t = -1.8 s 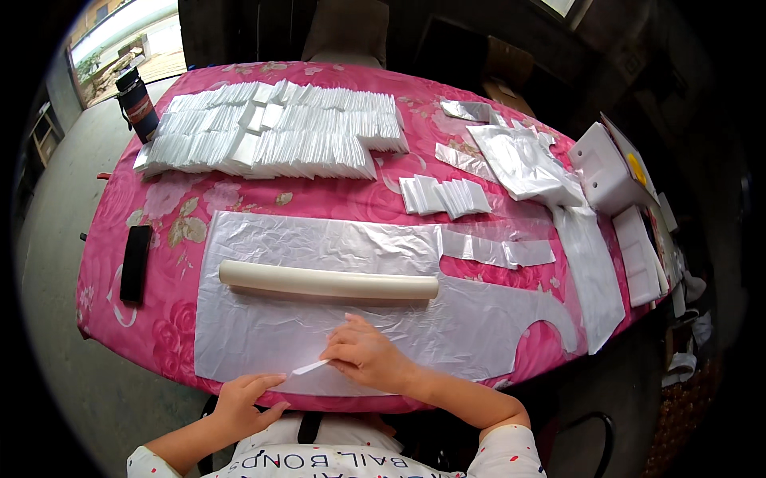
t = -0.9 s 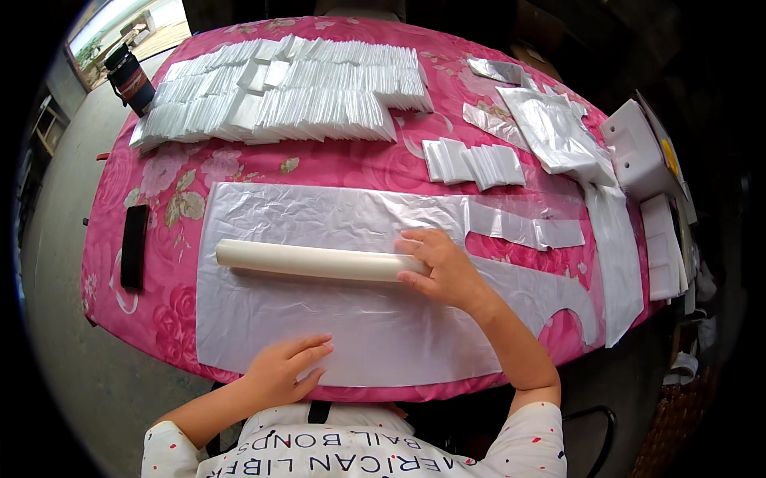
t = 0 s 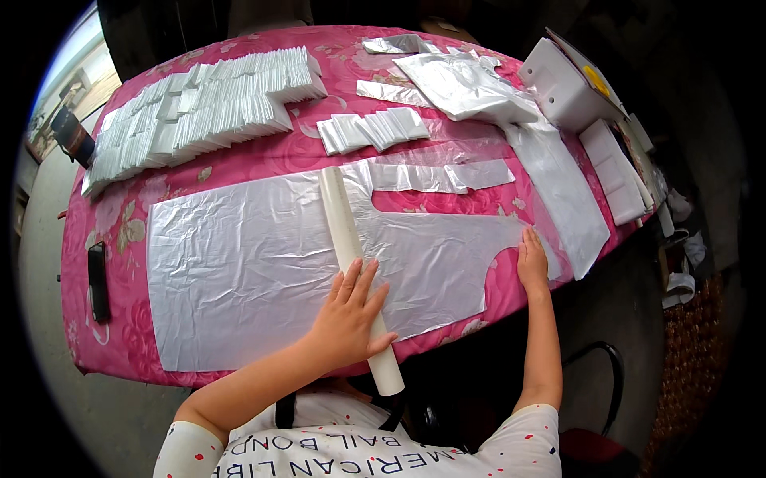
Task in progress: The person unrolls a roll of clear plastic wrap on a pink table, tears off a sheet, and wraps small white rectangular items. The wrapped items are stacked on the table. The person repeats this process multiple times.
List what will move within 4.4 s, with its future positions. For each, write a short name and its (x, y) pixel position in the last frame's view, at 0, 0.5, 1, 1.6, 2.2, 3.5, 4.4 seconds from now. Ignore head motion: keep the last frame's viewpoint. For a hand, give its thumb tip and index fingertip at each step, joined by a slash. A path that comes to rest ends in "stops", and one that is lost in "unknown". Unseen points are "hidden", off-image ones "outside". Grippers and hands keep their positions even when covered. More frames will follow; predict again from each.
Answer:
white plastic tube: (360, 278) (359, 279) (357, 283) (372, 278) (378, 284) (371, 284) (371, 284)
translucent plastic apron sheet: (323, 265) (318, 265) (296, 283) (276, 277) (269, 272) (273, 270) (263, 263)
left hand: (391, 335)/(383, 288) (394, 336)/(387, 288) (238, 320)/(242, 316) (185, 294)/(187, 286) (360, 291)/(348, 249) (359, 297)/(348, 255) (364, 287)/(353, 252)
right hand: (516, 244)/(520, 229) (433, 304)/(448, 302) (367, 386)/(385, 362) (388, 377)/(403, 367) (390, 387)/(400, 377) (494, 151)/(484, 138) (205, 332)/(191, 295)

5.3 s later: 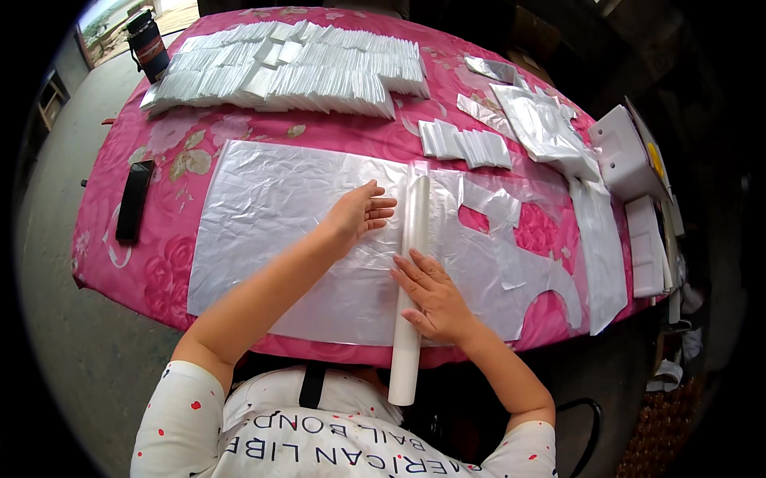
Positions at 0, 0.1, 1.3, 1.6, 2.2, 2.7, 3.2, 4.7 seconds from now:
white plastic tube: (410, 287) (385, 276) (231, 265) (259, 267) (269, 327) (269, 328) (270, 329) (320, 334)
translucent plastic apron sheet: (317, 239) (309, 238) (230, 243) (264, 245) (276, 304) (275, 305) (277, 305) (367, 246)
left hand: (368, 180)/(381, 192) (342, 187)/(358, 196) (204, 391)/(254, 356) (244, 347)/(255, 333) (221, 377)/(264, 398) (220, 378)/(264, 398) (223, 386)/(268, 397) (223, 341)/(236, 313)
right hand: (390, 314)/(384, 272) (356, 320)/(346, 278) (214, 207)/(232, 183) (234, 244)/(254, 230) (337, 215)/(331, 216) (323, 241)/(323, 216) (335, 216)/(334, 221) (390, 173)/(392, 177)

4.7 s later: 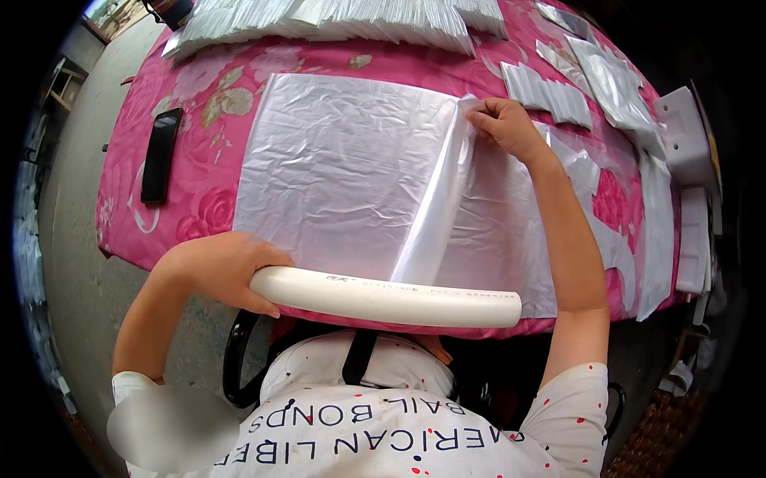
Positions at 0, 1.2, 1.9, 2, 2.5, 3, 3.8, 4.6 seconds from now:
white plastic tube: (385, 301) (352, 237) (446, 242) (431, 263) (419, 122) stops
translucent plastic apron sheet: (438, 197) hidden (427, 204) (423, 212) (421, 219) (421, 245) (429, 196) (425, 199)
right hand: (469, 116)/(470, 121) (420, 275)/(412, 233) (513, 265)/(510, 230) (495, 270)/(486, 241) (478, 148)/(467, 115) (436, 289)/(416, 267) (438, 225)/(441, 239) (441, 244)/(431, 201)

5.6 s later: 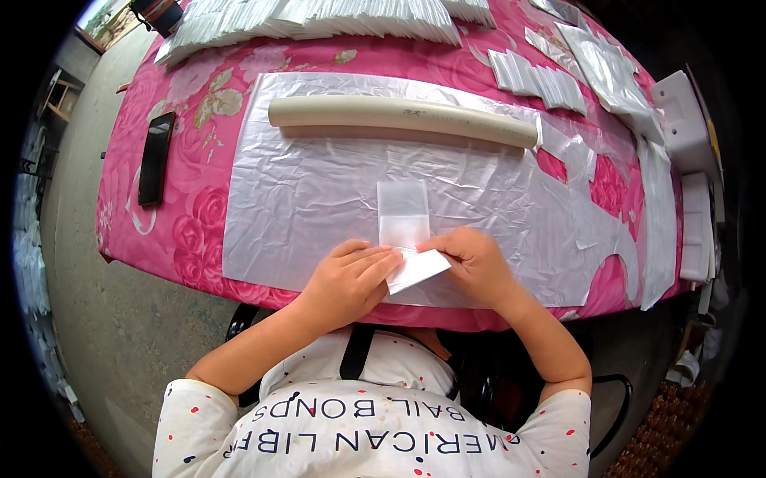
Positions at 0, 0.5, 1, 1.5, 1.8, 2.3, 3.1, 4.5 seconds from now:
translucent plastic apron sheet: (406, 237) (402, 220) (404, 215) (404, 215) (407, 213) (384, 247) (342, 307) hidden
bunch of folded white plastic packets: (536, 81) (536, 81) (536, 81) (536, 81) (536, 81) (536, 81) (536, 81) (510, 68)
left hand: (385, 280)/(398, 250) (383, 243)/(351, 180) (430, 266)/(412, 196) (433, 278)/(406, 190) unknown
right hand: (432, 254)/(425, 247) (420, 221)/(432, 241) (420, 217)/(433, 239) (418, 245)/(436, 237) (434, 248)/(449, 236) (370, 221)/(368, 186) (356, 298)/(356, 287) (517, 73)/(525, 70)

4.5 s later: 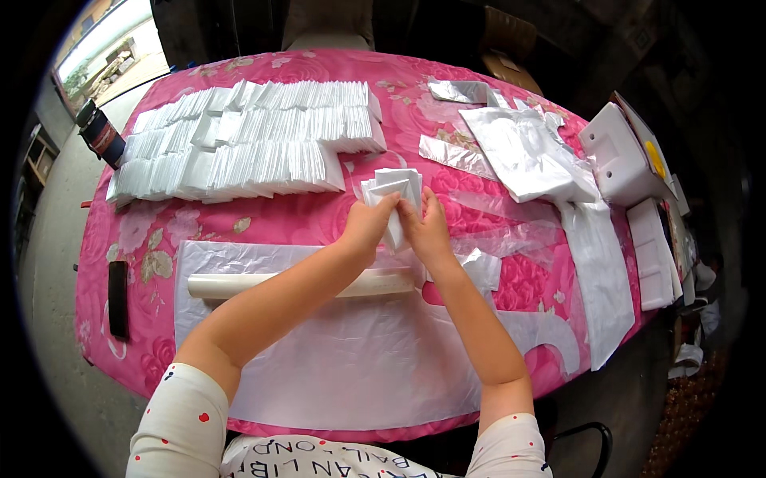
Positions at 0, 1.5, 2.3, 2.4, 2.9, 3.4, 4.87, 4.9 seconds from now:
bunch of folded white plastic packets: (393, 201) (319, 442) (308, 383) (311, 381) (376, 152) (355, 172) (348, 170) (348, 170)
left hand: (399, 195)/(395, 199) (288, 431)/(327, 403) (309, 395)/(296, 345) (309, 398)/(292, 341) (307, 397)/(288, 342) (307, 394)/(291, 345) (288, 402)/(291, 383) (286, 407)/(289, 389)
right hand: (401, 203)/(415, 191) (327, 443)/(288, 425) (326, 396)/(321, 375) (330, 392)/(327, 375) (377, 176)/(392, 161) (351, 207)/(372, 158) unknown

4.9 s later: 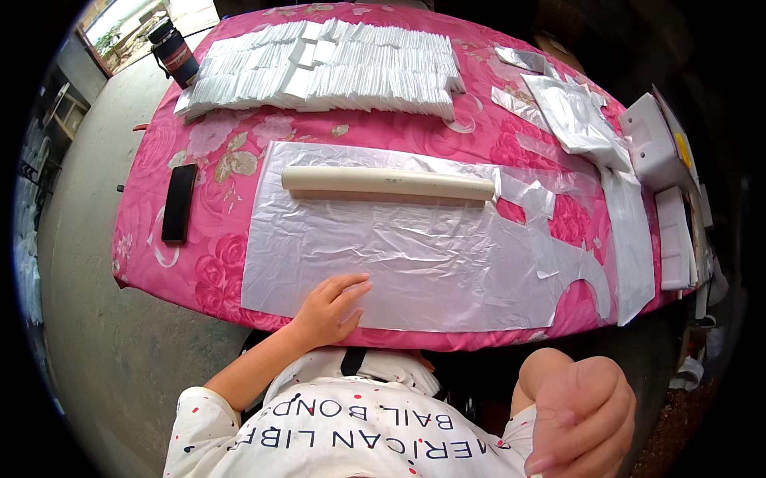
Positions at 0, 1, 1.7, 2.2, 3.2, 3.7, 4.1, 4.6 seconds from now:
white plastic tube: (389, 182) (407, 228) (467, 263) (515, 256) (438, 270) (445, 273) (447, 273) (435, 272)
translucent plastic apron sheet: (413, 241) (413, 241) (413, 241) (413, 241) (413, 241) (409, 239) (395, 240) (341, 234)
left hand: (355, 311)/(367, 286) (332, 266)/(325, 228) (288, 247)/(272, 201) (293, 248)/(275, 203) (448, 316)/(460, 267) (450, 324)/(466, 280) (426, 297)/(427, 286) (275, 246)/(278, 235)
right hand: (516, 470)/outside (434, 274)/(442, 223) (465, 313)/(486, 270) (510, 303)/(534, 264) (563, 262)/(572, 244) (562, 264)/(569, 266) (418, 348)/(425, 325) (423, 361)/(429, 359)

